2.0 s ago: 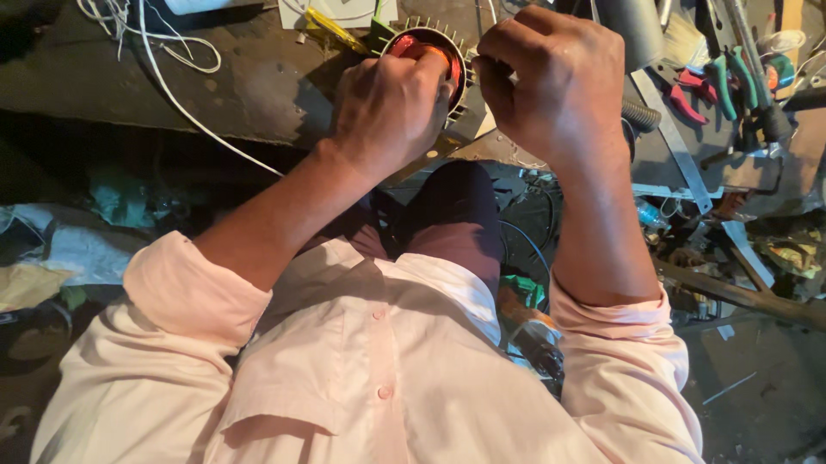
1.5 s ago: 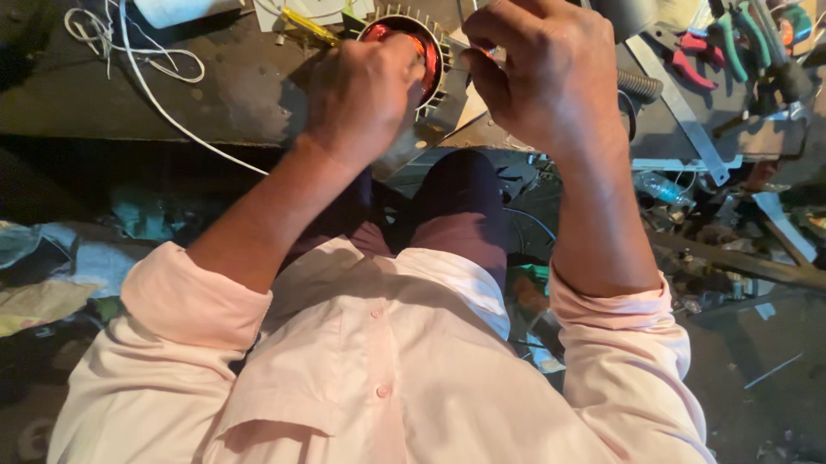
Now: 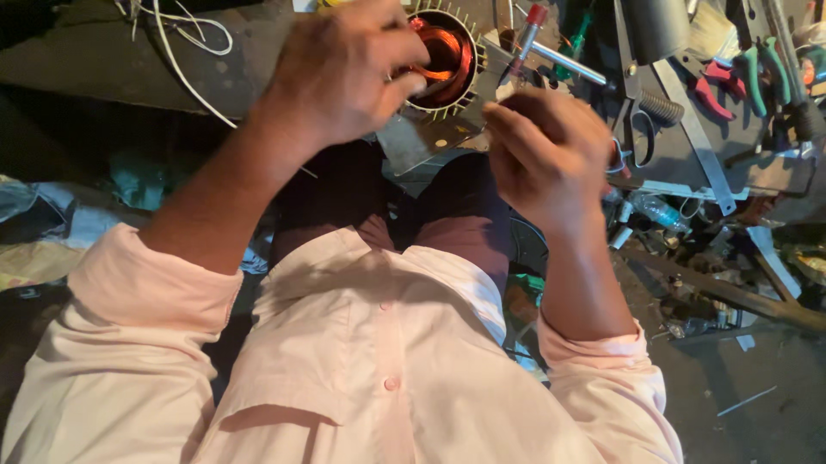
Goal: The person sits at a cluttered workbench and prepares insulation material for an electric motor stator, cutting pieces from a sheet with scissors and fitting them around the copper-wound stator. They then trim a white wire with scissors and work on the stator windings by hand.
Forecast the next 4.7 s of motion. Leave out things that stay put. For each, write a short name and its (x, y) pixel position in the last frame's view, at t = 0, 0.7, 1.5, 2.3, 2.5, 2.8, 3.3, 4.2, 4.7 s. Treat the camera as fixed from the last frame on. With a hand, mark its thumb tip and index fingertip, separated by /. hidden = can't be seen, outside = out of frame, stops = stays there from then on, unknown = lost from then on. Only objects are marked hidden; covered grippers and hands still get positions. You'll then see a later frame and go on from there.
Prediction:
left hand: (420, 86)/(412, 58) (434, 68)/(431, 59) (427, 79)/(431, 61) (386, 116)/(369, 72) (394, 126)/(383, 78) (399, 105)/(426, 57) (420, 104)/(422, 91) (397, 123)/(392, 109) (340, 101)/(333, 80)
right hand: (494, 124)/(490, 108) (466, 108)/(449, 89) (489, 102)/(475, 83) (418, 183)/(499, 120) (458, 148)/(511, 80) (449, 129)/(454, 65) (448, 132)/(447, 79) (477, 183)/(496, 150) (478, 175)/(481, 159)

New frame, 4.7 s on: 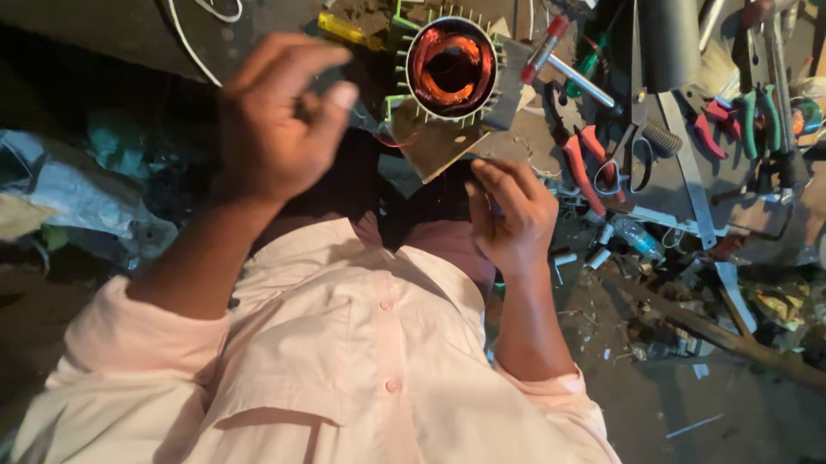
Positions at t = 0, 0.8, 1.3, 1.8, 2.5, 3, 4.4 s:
left hand: (347, 89)/(343, 66) (484, 93)/(472, 92) (458, 78)/(450, 58) (335, 184)/(331, 158) (430, 189)/(426, 160) (458, 197)/(453, 205) (416, 297)/(430, 287)
right hand: (475, 183)/(480, 166) (512, 134)/(494, 100) (497, 130)/(484, 95) (449, 215)/(454, 189) (460, 222)/(463, 211) (482, 150)/(485, 135) (636, 295)/(631, 280)

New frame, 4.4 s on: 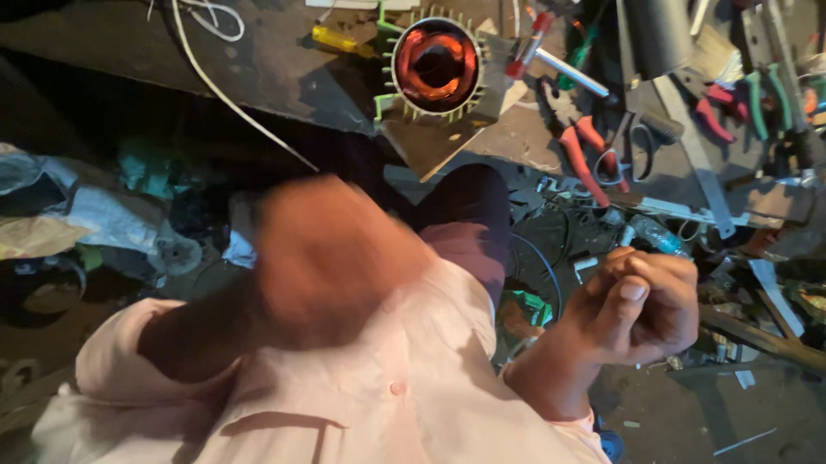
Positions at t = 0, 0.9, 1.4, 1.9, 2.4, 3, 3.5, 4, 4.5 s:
left hand: (408, 283)/(421, 273) (402, 303)/(412, 295) (430, 46)/(425, 46) outside/(312, 17) unknown
right hand: (644, 282)/(640, 268) (588, 258)/(605, 249) (594, 267)/(610, 254) (567, 238)/(579, 228) (495, 78)/(505, 72) outside/(554, 6) (482, 63)/(492, 60) (555, 91)/(558, 101) (665, 180)/(666, 190)

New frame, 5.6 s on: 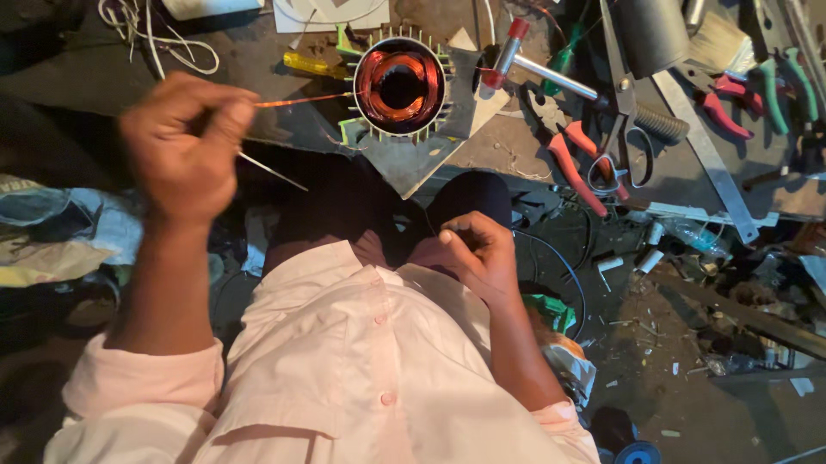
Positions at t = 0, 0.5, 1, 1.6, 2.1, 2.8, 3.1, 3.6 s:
thin copper wire strand: (297, 101) (266, 90) (222, 85) hidden hidden hidden hidden hidden
left hand: (245, 102)/(247, 103) (28, 89)/(33, 100) (44, 126)/(49, 142) (438, 202)/(442, 158) (439, 246)/(445, 241) (407, 139)/(397, 101) (362, 105)/(360, 98) (262, 69)/(264, 78)
right hand: (446, 232)/(448, 232) (458, 222)/(461, 222) (460, 223)/(464, 224) (455, 232)/(459, 232) (467, 172)/(463, 169) (525, 241)/(526, 230) (533, 239)/(535, 224) (524, 231)/(527, 220)

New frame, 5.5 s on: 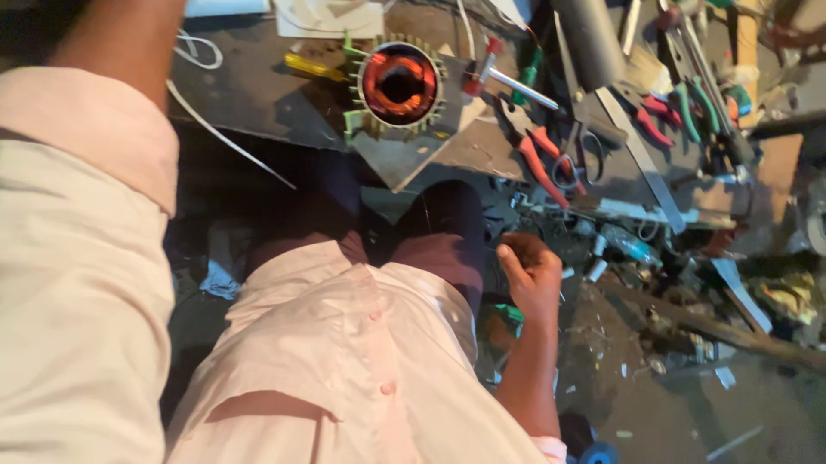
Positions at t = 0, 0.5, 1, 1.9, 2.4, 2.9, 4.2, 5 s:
large metal scissors: (574, 110) (574, 110) (578, 112) (373, 222) (302, 166) (299, 171) (582, 107) (551, 113)
long white wire sleeve: hidden hidden hidden (257, 51) (288, 44) (304, 47) (317, 69) (317, 69)
short white wire sleeve piece: hidden hidden hidden hidden hidden hidden (335, 188) (374, 209)
right hand: (502, 248)/(504, 240) (499, 240)/(503, 233) (563, 161)/(585, 149) (445, 293)/(430, 268) (359, 223)/(357, 212) (356, 228)/(356, 217) (567, 155)/(594, 149) (556, 177)/(566, 157)

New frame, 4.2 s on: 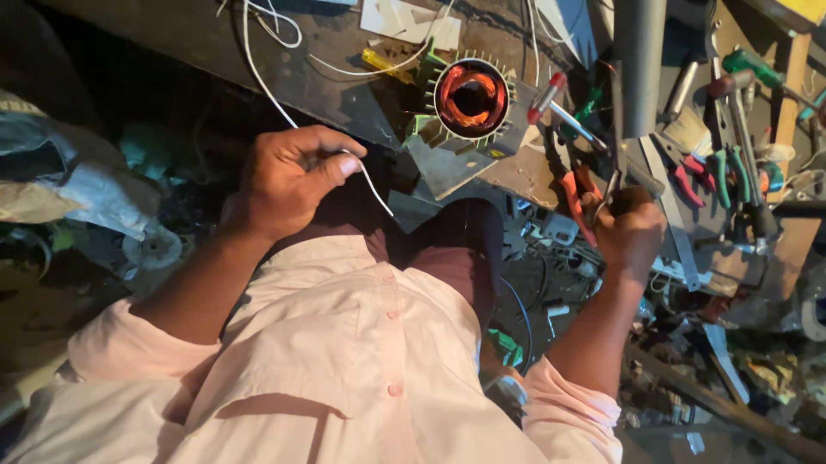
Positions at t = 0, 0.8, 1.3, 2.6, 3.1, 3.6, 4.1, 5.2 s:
large metal scissors: (619, 155) (599, 155) stops
short white wire sleeve piece: (372, 184) (407, 212) (434, 236) (483, 241) (521, 233) (506, 224) (509, 229) (501, 201)
left hand: (350, 165)/(356, 156) (394, 201)/(394, 193) (419, 229)/(427, 219) (284, 18)/(285, 31) (425, 143)/(437, 132) (443, 176)/(451, 167) (451, 183)/(457, 170) (445, 151)/(454, 134)
right hand: (590, 198)/(617, 197) (580, 217)/(593, 199) (440, 258)/(447, 237) (473, 258)/(481, 261) (488, 229)/(499, 223) (469, 204)/(483, 201) (474, 208)/(489, 205) (471, 178)/(481, 174)

